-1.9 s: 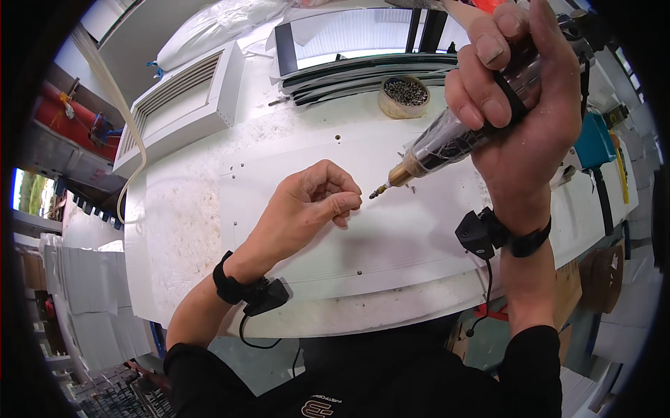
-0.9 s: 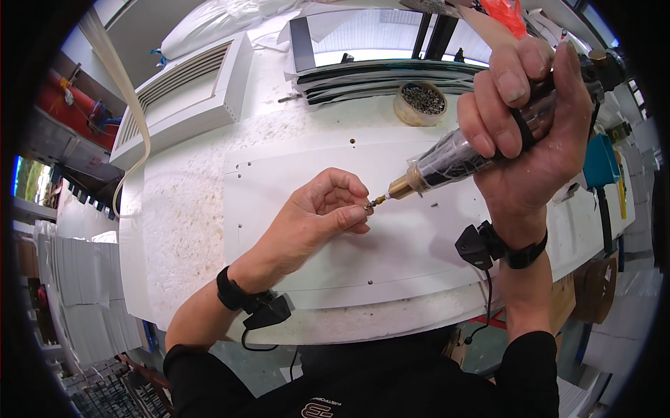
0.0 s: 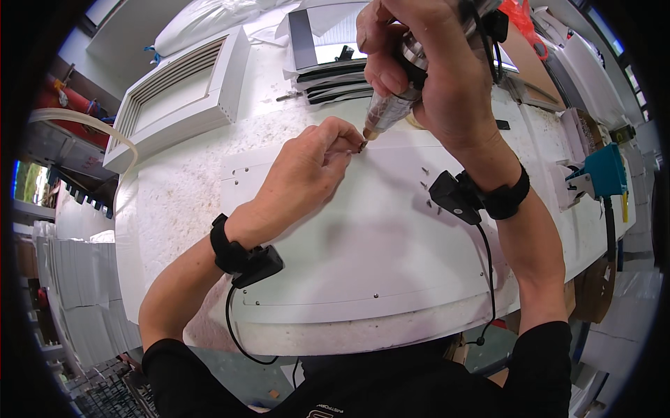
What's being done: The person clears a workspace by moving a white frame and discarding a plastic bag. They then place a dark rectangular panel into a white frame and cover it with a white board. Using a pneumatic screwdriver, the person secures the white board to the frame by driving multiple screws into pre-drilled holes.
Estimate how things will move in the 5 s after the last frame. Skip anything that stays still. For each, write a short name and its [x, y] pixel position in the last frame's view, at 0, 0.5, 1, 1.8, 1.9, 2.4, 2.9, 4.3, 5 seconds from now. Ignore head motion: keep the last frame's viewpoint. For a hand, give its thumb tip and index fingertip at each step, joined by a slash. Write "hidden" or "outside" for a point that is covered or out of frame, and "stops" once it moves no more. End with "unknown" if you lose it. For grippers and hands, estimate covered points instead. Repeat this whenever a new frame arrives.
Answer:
pneumatic screwdriver with hose: [417, 57] [407, 63] [383, 63] [596, 194] [600, 206] [607, 232] [602, 229] [594, 246] [592, 247]
left hand: [347, 156]/[352, 140] [340, 177]/[353, 155] [330, 196]/[350, 163] [412, 206]/[422, 197] [411, 205]/[421, 198] [403, 202]/[411, 194] [413, 225]/[422, 212] [453, 254]/[448, 241] [458, 254]/[455, 239]
right hand: outside/[381, 34] outside/[365, 56] [305, 13]/[340, 71] [633, 168]/[600, 164] [634, 186]/[605, 181] [640, 215]/[619, 209] [631, 212]/[612, 207] [643, 225]/[626, 230] [642, 224]/[624, 231]

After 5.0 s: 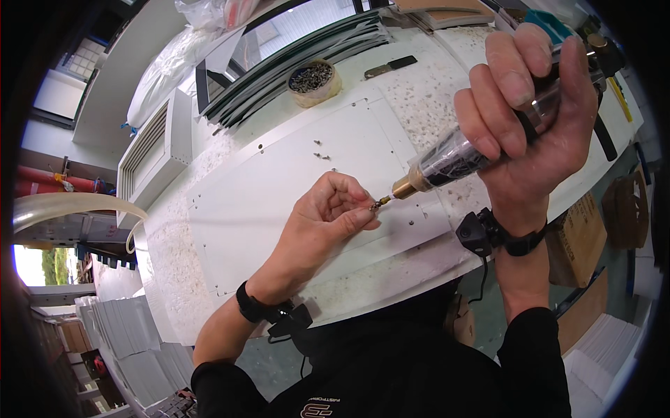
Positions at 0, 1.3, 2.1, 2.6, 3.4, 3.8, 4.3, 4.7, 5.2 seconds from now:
pneumatic screwdriver with hose: [502, 131] [460, 112] [521, 137] [531, 120] [525, 119] [536, 111] [537, 120] [524, 125] [520, 124]
small metal screw: [375, 207] hidden [412, 223] stops
small metal screw: [334, 170] [334, 170] [334, 170] [334, 170] [357, 185] [366, 189] [378, 193] stops
left hand: [368, 209]/[362, 195] [395, 200]/[402, 186] [332, 177]/[328, 163] [338, 184]/[341, 168] [334, 193]/[347, 180] [343, 195]/[343, 187] [369, 197]/[362, 189] [372, 195]/[367, 180] [373, 192]/[370, 181]
right hand: [584, 52]/[545, 75] [338, 163]/[387, 162] [549, 53]/[491, 94] [577, 38]/[517, 76] [562, 55]/[517, 78] [544, 50]/[516, 81] [593, 65]/[559, 81] [592, 65]/[553, 80] [589, 61]/[554, 83]

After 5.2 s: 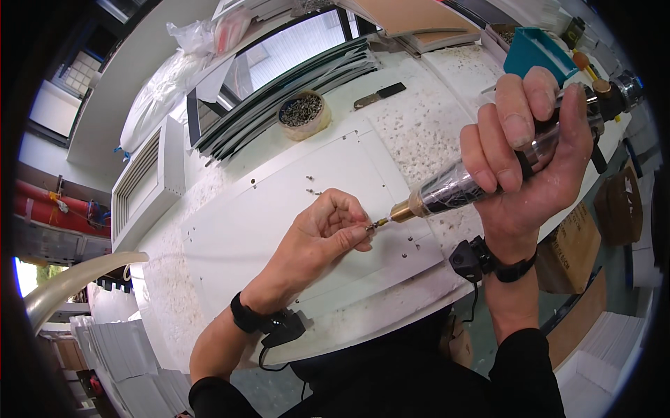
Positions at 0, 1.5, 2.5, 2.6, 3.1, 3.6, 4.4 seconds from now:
pneumatic screwdriver with hose: [508, 162] [386, 96] [448, 101] [455, 94] [480, 109] [473, 110] [384, 57]
small metal screw: [371, 227] [371, 182] hidden hidden hidden hidden [383, 187]
small metal screw: [310, 178] [310, 178] [310, 177] [317, 180] [354, 197] [356, 199] [351, 155]
left hand: [365, 228]/[361, 216] [363, 184]/[367, 169] [305, 182]/[306, 174] [307, 181]/[304, 173] [344, 199]/[340, 192] [347, 200]/[345, 189] [345, 163]/[341, 148]
right hand: [580, 89]/[544, 118] [289, 49]/[328, 95] outside/[418, 88] outside/[423, 85] [547, 15]/[501, 32] [538, 9]/[496, 26] outside/[353, 24]

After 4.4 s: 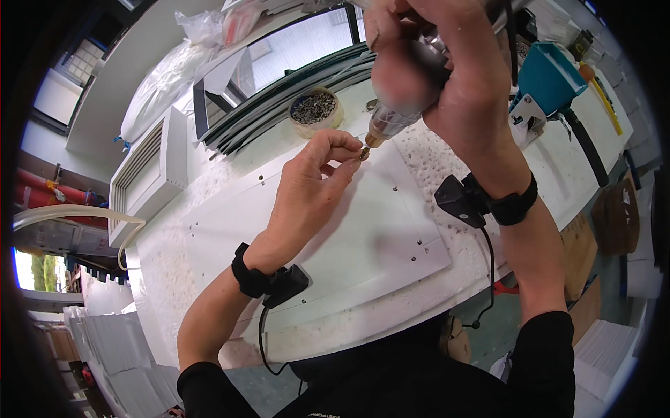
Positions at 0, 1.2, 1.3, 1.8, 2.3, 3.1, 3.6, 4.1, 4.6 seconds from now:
pneumatic screwdriver with hose: [427, 65] [365, 60] [363, 60] [442, 67] [467, 55] [452, 49] [150, 111] [166, 296] [174, 302]
small metal screw: [362, 156] [364, 138] [364, 140] [376, 144] [376, 144] [376, 144] hidden hidden hidden
small metal screw: [329, 194] [329, 194] [329, 194] [330, 193] [315, 159] [291, 104] hidden hidden hidden
left hand: [357, 164]/[354, 148] [340, 144]/[350, 125] [337, 147]/[347, 129] [323, 202]/[331, 187] [327, 203]/[326, 195] [277, 113]/[281, 104] [198, 303]/[193, 296] [250, 315]/[235, 306] [255, 310]/[237, 299]
right hand: outside/[398, 27] [291, 66]/[323, 81] [292, 68]/[321, 82] outside/[400, 10] outside/[419, 30] outside/[418, 28] [130, 224]/[146, 185] [172, 305]/[158, 305] [177, 290]/[156, 296]

